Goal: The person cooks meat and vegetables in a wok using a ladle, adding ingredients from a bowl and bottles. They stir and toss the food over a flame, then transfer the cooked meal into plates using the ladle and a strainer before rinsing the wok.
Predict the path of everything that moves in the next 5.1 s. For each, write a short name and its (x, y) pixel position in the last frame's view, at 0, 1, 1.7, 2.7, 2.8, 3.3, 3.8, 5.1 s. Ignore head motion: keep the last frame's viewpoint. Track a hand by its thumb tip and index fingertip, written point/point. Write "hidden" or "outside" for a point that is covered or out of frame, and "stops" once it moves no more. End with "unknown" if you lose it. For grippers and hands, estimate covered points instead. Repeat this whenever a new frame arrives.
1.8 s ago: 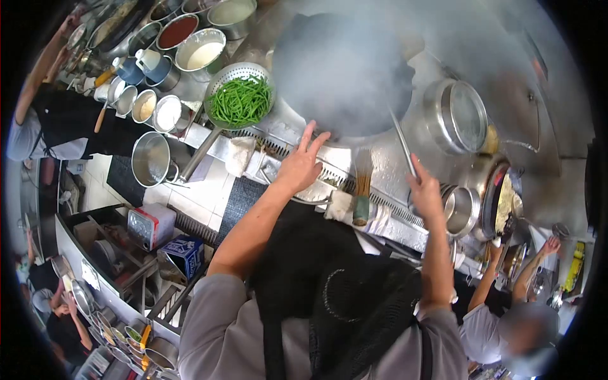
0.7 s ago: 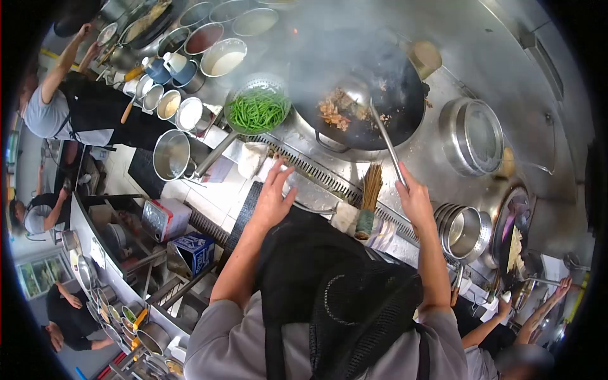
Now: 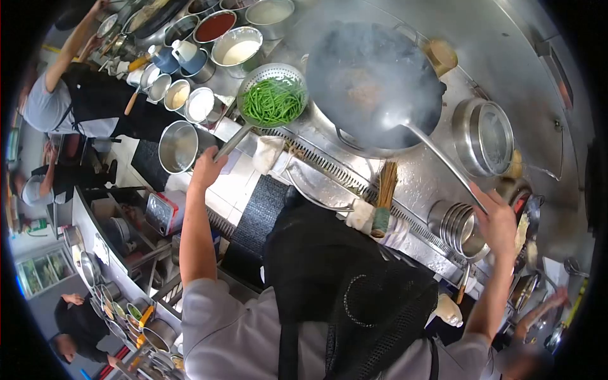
long steel ladle with wooden handle: (439, 155) (399, 134) (431, 172) (415, 144) (426, 146) (406, 147) (388, 114) (405, 175)
perforated steel strainer with handle: (269, 101) (271, 91) (387, 56) (270, 103) stops
squeeze bottle of dark sauce: (189, 56) (189, 56) (189, 56) (189, 56) (189, 56) (191, 56) (166, 47) (330, 98)
pile of green beans: (273, 101) (273, 87) (361, 94) stops
left hand: (224, 155)/(216, 151) (256, 171)/(251, 165) (342, 123)/(341, 99) (235, 152)/(230, 141) (205, 113)/(195, 101) (207, 57)/(176, 53) (181, 42)/(156, 43) (347, 112)/(332, 90)
right hand: (476, 208)/(471, 182) (401, 173)/(410, 152) (424, 216)/(431, 194) (457, 200)/(447, 172) (472, 217)/(463, 184) (390, 192)/(407, 180) (398, 167)/(406, 143) (403, 220)/(410, 197)

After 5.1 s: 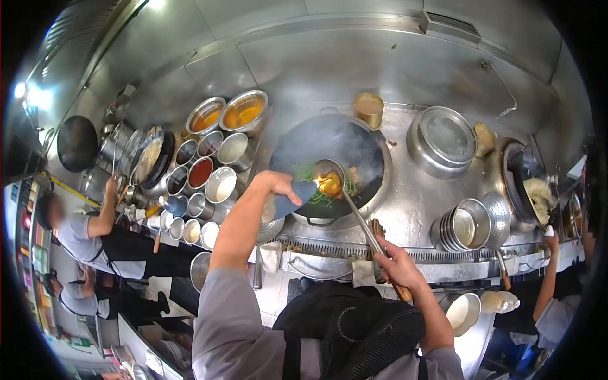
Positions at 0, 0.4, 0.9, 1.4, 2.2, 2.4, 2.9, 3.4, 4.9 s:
black wok: (328, 166) (328, 166) (328, 166) (328, 166) (328, 166) (328, 166) (328, 166) (328, 166) (323, 202)
long steel ladle with wooden handle: (361, 223) (349, 193) (352, 200) (355, 205) (339, 169) (346, 191) (392, 197) (350, 177) (361, 245)
squeeze bottle of dark sauce: (288, 199) (261, 196) (177, 197) (190, 200) stops
white cloth: (271, 256) (271, 256) (271, 256) (271, 256) (271, 256) (271, 256) (282, 257) (272, 249) (310, 270)
pile of green beans: (314, 185) (314, 185) (318, 188) (319, 179) (312, 177) (331, 179) (324, 185) (322, 172) (312, 177)
left hand: (299, 204)/(289, 193) (262, 194)/(259, 179) (189, 191)/(170, 194) (242, 202)/(239, 203) (284, 195)/(278, 191) (270, 217)/(262, 211) (279, 259)/(269, 243) (267, 238)/(270, 234) (314, 255)/(318, 252)
right hand: (377, 256)/(378, 237) (362, 227)/(362, 208) (397, 226)/(379, 213) (380, 247)/(378, 223) (357, 196)/(357, 177) (391, 209)/(372, 198) (443, 211)/(421, 197) (356, 205)/(363, 189) (405, 262)/(389, 244)

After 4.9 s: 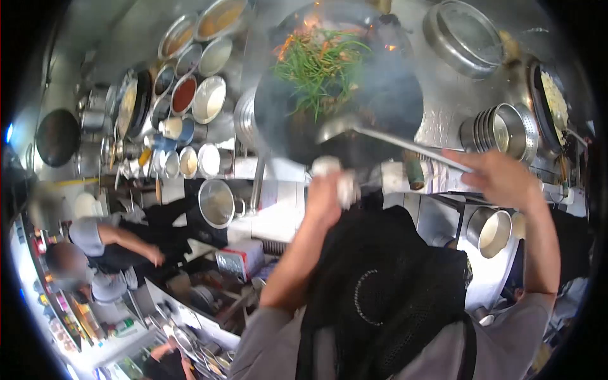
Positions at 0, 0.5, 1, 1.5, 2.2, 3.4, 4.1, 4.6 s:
black wok: (339, 93) (336, 77) (338, 82) (340, 110) (330, 55) (336, 51) (326, 82) (330, 85)
long steel ladle with wooden handle: (404, 144) (387, 115) (371, 98) (388, 116) (362, 80) (249, 23) (394, 153) (389, 147)
white cloth: (336, 180) (334, 135) (336, 158) (339, 194) (327, 119) (346, 117) (320, 143) (326, 147)
pile of green beans: (319, 66) (319, 66) (326, 78) (325, 70) (322, 71) (310, 68) (320, 74) (332, 82)
left hand: (341, 160)/(345, 155) (334, 133)/(340, 133) (337, 152)/(340, 149) (340, 175)/(341, 167) (328, 107)/(329, 104) (334, 104)/(332, 103) (319, 128)/(320, 125) (330, 143)/(330, 142)
right hand: (461, 171)/(440, 144) (443, 146)/(421, 118) (431, 140)/(413, 114) (436, 143)/(419, 116) (419, 152)/(415, 117) (283, 48)/(275, 31) (432, 193)/(421, 163) (442, 191)/(428, 161)

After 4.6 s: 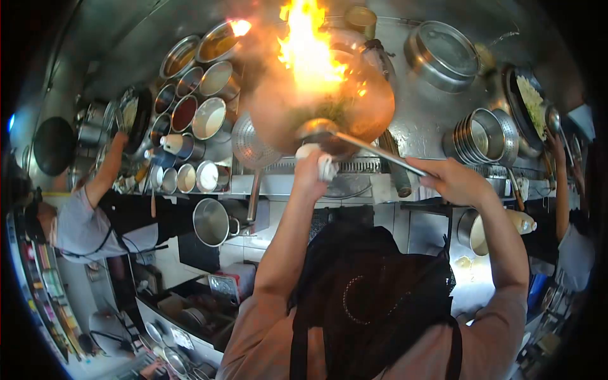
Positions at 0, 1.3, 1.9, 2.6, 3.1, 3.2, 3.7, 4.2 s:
black wok: (321, 104) (324, 129) (325, 98) (311, 65) (320, 108) (317, 104) (320, 99) (326, 98)
long steel ladle with wooden handle: (374, 150) (364, 147) (362, 123) (376, 87) (334, 140) (333, 136) (334, 125) (382, 140)
white cloth: (318, 161) (322, 204) (325, 169) (309, 156) (303, 168) (304, 164) (309, 166) (311, 167)
pile of green beans: (323, 100) (314, 71) (317, 87) (302, 53) (324, 112) (323, 109) (321, 99) (330, 101)
left hand: (323, 154)/(323, 153) (328, 186)/(328, 178) (328, 161)/(330, 158) (316, 152)/(306, 135) (310, 165)/(311, 159) (310, 159)/(312, 152) (320, 161)/(323, 158) (317, 162)/(321, 157)
right hand: (425, 184)/(410, 160) (405, 182)/(395, 157) (405, 161)/(397, 137) (378, 138)/(389, 114) (351, 149)/(341, 158) (348, 145)/(338, 146) (346, 143)/(340, 138) (399, 170)/(390, 162)

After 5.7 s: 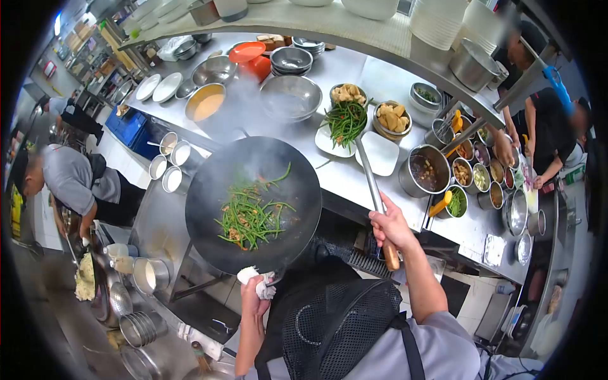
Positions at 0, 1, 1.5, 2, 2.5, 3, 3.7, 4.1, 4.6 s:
black wok: (254, 205) (250, 192) (239, 217) (244, 224) (232, 194) (283, 230) (261, 206) (257, 210) (259, 200)
long steel ladle with wooden handle: (369, 176) (356, 168) (314, 248) (333, 223) (290, 216) (339, 270) (394, 205) (385, 200) (388, 193)
white cloth: (257, 282) (245, 259) (228, 285) (245, 291) (258, 284) (274, 297) (258, 277) (250, 279) (253, 268)
pile of green beans: (251, 215) (232, 217) (222, 241) (219, 229) (200, 200) (252, 304) (381, 189) (324, 176) (324, 176)
left hand: (258, 274)/(259, 270) (247, 252)/(252, 246) (230, 270)/(236, 266) (245, 284)/(247, 280) (261, 277)/(256, 268) (277, 291)/(276, 284) (261, 269)/(260, 265) (251, 270)/(251, 266) (256, 259)/(256, 255)
right hand: (370, 215)/(375, 189) (365, 221)/(372, 200) (326, 300)/(335, 281) (335, 287)/(349, 261) (308, 261)/(316, 231) (367, 294)/(356, 279) (388, 233)/(401, 216) (380, 247)/(390, 225) (380, 243)/(393, 226)

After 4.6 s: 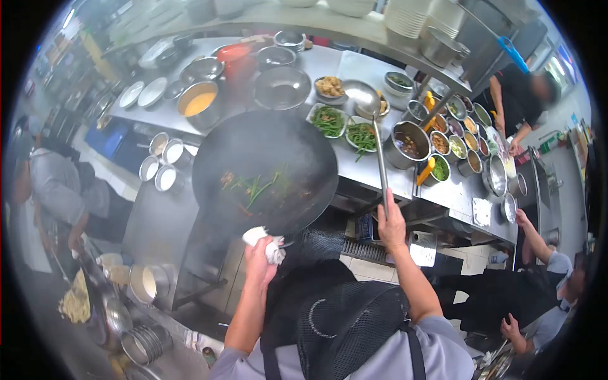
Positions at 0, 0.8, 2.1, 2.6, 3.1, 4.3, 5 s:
black wok: (265, 175) (256, 149) (261, 103) (262, 100) (267, 101) (245, 155) (208, 177)
long steel ladle with wooden handle: (381, 157) (290, 163) (341, 116) (376, 113) (354, 114) (259, 206) (259, 206)
white cloth: (265, 244) (258, 218) (285, 164) (290, 159) (292, 164) (266, 230) (219, 253)
left hand: (267, 235)/(266, 231) (262, 210)/(261, 204) (285, 156)/(280, 152) (290, 151)/(282, 147) (293, 156)/(284, 153) (260, 221)/(262, 218) (216, 244)/(218, 244)
right hand: (381, 205)/(391, 184) (315, 196)/(312, 176) (389, 129)/(367, 120) (422, 132)/(405, 119) (401, 130)/(384, 118) (322, 146)/(314, 146) (350, 131)/(351, 133)

